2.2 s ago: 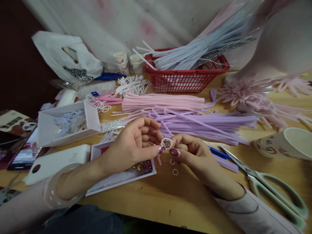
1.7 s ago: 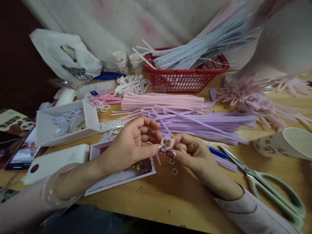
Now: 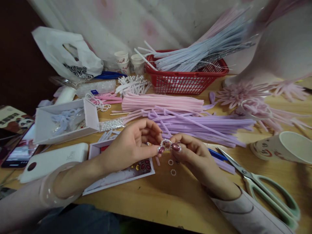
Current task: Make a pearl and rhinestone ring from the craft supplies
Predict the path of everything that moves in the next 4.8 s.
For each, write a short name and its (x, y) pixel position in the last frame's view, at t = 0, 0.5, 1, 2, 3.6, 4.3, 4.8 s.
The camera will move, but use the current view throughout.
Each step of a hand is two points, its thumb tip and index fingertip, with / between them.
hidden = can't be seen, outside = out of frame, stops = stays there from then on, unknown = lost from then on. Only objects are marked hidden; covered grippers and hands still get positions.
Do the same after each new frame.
small pearl bead ring: (166, 144) (160, 157) stops
left hand: (164, 150)/(159, 134) (136, 139)/(136, 132) (132, 156)/(138, 163) unknown
right hand: (172, 145)/(169, 148) (166, 146)/(167, 147) (163, 135)/(163, 141) (160, 138)/(156, 142) (170, 131)/(178, 136) (163, 131)/(164, 134) (164, 131)/(164, 134)

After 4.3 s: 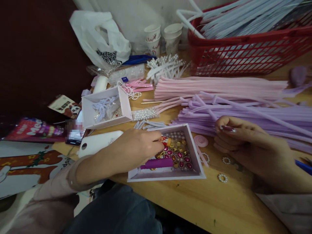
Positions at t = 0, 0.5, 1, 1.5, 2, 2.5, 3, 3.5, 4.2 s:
left hand: (155, 145)/(156, 150) (152, 147)/(154, 150) (165, 147)/(162, 151) (193, 128)/(177, 144) (216, 132)/(193, 147) (213, 139)/(193, 154) (212, 138)/(194, 157) (210, 138)/(193, 157) (216, 140)/(193, 158)
right hand: (224, 128)/(221, 131) (224, 128)/(220, 131) (224, 124)/(218, 136) (224, 132)/(215, 141) (217, 164)/(210, 164) (219, 165)/(209, 161) (216, 168)/(206, 162) (215, 168)/(205, 165) (214, 169)/(204, 164)

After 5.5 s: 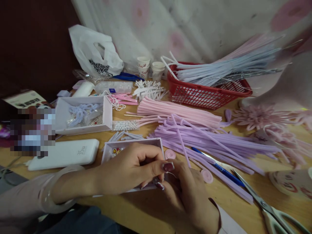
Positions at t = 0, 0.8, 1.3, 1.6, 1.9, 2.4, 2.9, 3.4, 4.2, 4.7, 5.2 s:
thin beading wire: (171, 174) (170, 167) (169, 164) (167, 165) (167, 166) (168, 165) (166, 165) (165, 163) (162, 164) (162, 162) (168, 166)
left hand: (175, 164)/(159, 179) (132, 157)/(134, 161) (126, 158)/(124, 169) (117, 156)/(116, 167) (119, 157)/(117, 169) (121, 157)/(119, 166) (139, 161)/(137, 170) (161, 151)/(150, 168) (161, 156)/(154, 169) (161, 155)/(154, 167) (173, 157)/(158, 175)
right hand: (162, 179)/(162, 168) (177, 168)/(170, 169) (173, 166)/(168, 168) (173, 168)/(167, 170) (173, 171)/(167, 172) (174, 170)/(167, 170) (173, 170)/(166, 169) (173, 171)/(165, 168) (171, 171)/(162, 168) (170, 170)/(162, 169) (161, 179)/(164, 165)

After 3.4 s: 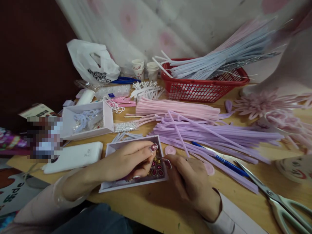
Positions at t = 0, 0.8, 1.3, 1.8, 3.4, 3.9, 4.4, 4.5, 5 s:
thin beading wire: (162, 159) (160, 159) (160, 158) (164, 161) (174, 153) (171, 151) (173, 152) (174, 151) (173, 148)
left hand: (157, 147)/(149, 164) (158, 152)/(152, 164) (158, 151)/(152, 163) (166, 151)/(156, 169) unknown
right hand: (171, 165)/(163, 163) (168, 165)/(161, 163) (168, 164)/(161, 164) (158, 172)/(163, 160) (177, 156)/(171, 157) (175, 155)/(170, 157) (176, 156)/(170, 158) (176, 156)/(170, 157) (177, 154)/(172, 157)

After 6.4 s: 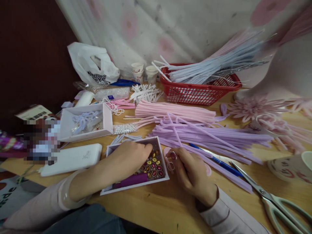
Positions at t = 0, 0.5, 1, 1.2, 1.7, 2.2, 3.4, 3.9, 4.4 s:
thin beading wire: (169, 151) (163, 158) (160, 159) (159, 158) (158, 158) (167, 165) (173, 151) stops
left hand: (145, 153)/(145, 157) (155, 147)/(148, 162) (157, 148)/(149, 163) (156, 148)/(149, 163) (157, 150)/(150, 164) (164, 160)/(151, 176) (139, 152)/(141, 156) (137, 155)/(138, 160) (143, 154)/(143, 159)
right hand: (174, 159)/(168, 161) (173, 163)/(164, 162) (168, 164)/(161, 164) (167, 164)/(161, 164) (165, 164)/(159, 163) (157, 170)/(160, 160) (177, 149)/(172, 152) stops

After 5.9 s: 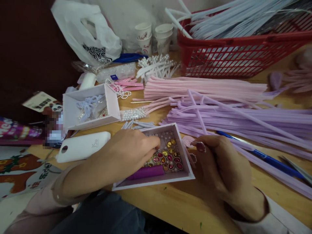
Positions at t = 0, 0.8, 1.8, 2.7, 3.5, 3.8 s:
thin beading wire: (192, 143) (191, 144) (188, 148) (181, 152) stops
left hand: (151, 148)/(152, 151) (147, 150)/(147, 155) (161, 148)/(162, 154) (172, 147)/(162, 163) stops
right hand: (198, 146)/(192, 148) (198, 147)/(193, 150) (196, 152)/(191, 152) (193, 157)/(185, 156) stops

